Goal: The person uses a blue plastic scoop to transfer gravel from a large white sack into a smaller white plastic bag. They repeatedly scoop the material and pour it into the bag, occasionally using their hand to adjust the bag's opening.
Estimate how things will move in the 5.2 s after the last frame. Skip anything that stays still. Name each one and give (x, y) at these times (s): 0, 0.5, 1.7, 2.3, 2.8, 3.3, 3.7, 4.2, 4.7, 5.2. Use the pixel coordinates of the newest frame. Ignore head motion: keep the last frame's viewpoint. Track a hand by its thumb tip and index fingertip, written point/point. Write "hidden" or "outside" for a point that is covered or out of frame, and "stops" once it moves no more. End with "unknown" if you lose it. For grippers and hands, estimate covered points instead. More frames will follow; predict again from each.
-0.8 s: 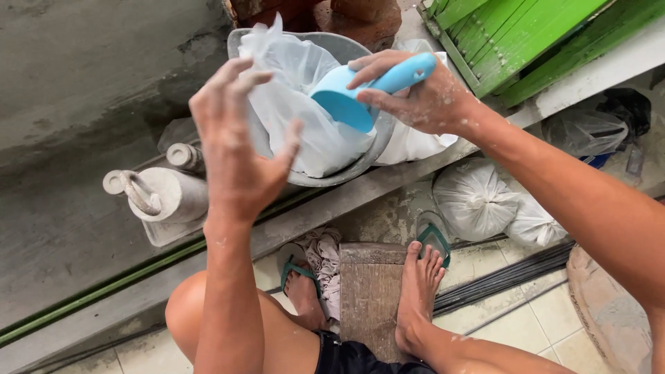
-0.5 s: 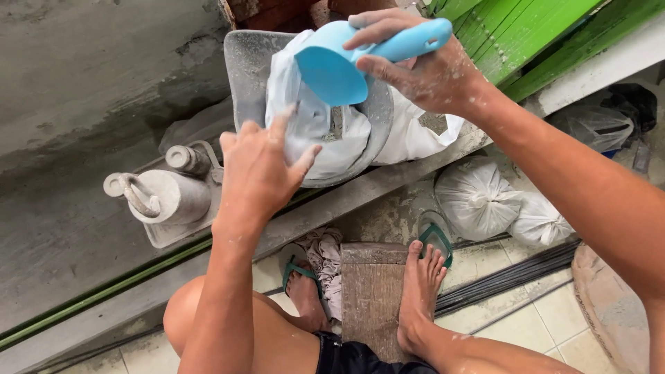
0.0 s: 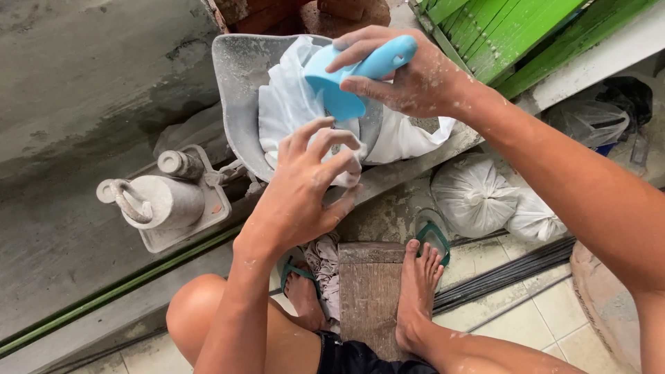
blue plastic scoop: (351, 75) (347, 86) (375, 84) (575, 75) (477, 99) (486, 71) (445, 59) (324, 99) (323, 106) (332, 109)
translucent white plastic bag: (303, 109) (305, 120) (299, 117) (309, 102) (309, 102) (309, 102) (305, 131) (305, 129) (297, 123) (276, 112)
white sack of gravel: (410, 127) (410, 127) (410, 127) (410, 127) (425, 115) (413, 104) stops
left hand: (356, 187)/(351, 177) (322, 154)/(283, 139) (250, 106)/(254, 128) (442, 109)/(409, 74) (412, 89)/(402, 95) (390, 126)/(387, 91) (312, 178)/(286, 166) (344, 195)/(335, 206) (271, 112)/(267, 129) (237, 30)/(248, 54)
right hand: (343, 88)/(330, 72) (341, 90)/(335, 87) (420, 63)/(401, 72) (660, 91)/(621, 76) (504, 92)/(494, 87) (489, 82)/(500, 55) (459, 89)/(447, 43) (340, 134)/(321, 128) (331, 133)/(316, 118) (335, 133)/(328, 128)

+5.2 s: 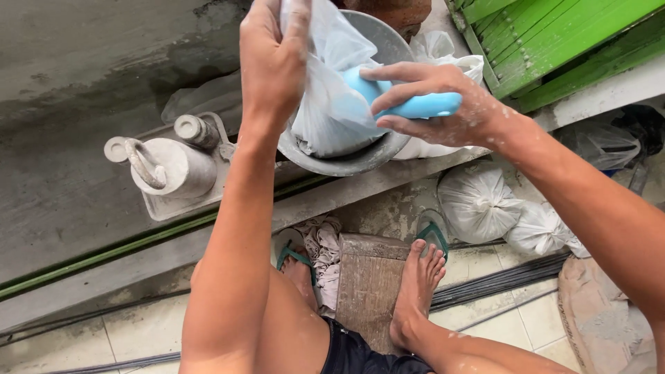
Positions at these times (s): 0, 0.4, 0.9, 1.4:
blue plastic scoop: (384, 98) (387, 83) (398, 108) (394, 117)
translucent white plastic bag: (330, 91) (339, 93) (342, 109) (374, 85)
left hand: outside/(310, 24) (313, 19)/(309, 41) (318, 75)/(332, 66) outside
right hand: (383, 124)/(376, 116) (385, 83)/(383, 84) (395, 126)/(386, 109) (390, 145)/(367, 118)

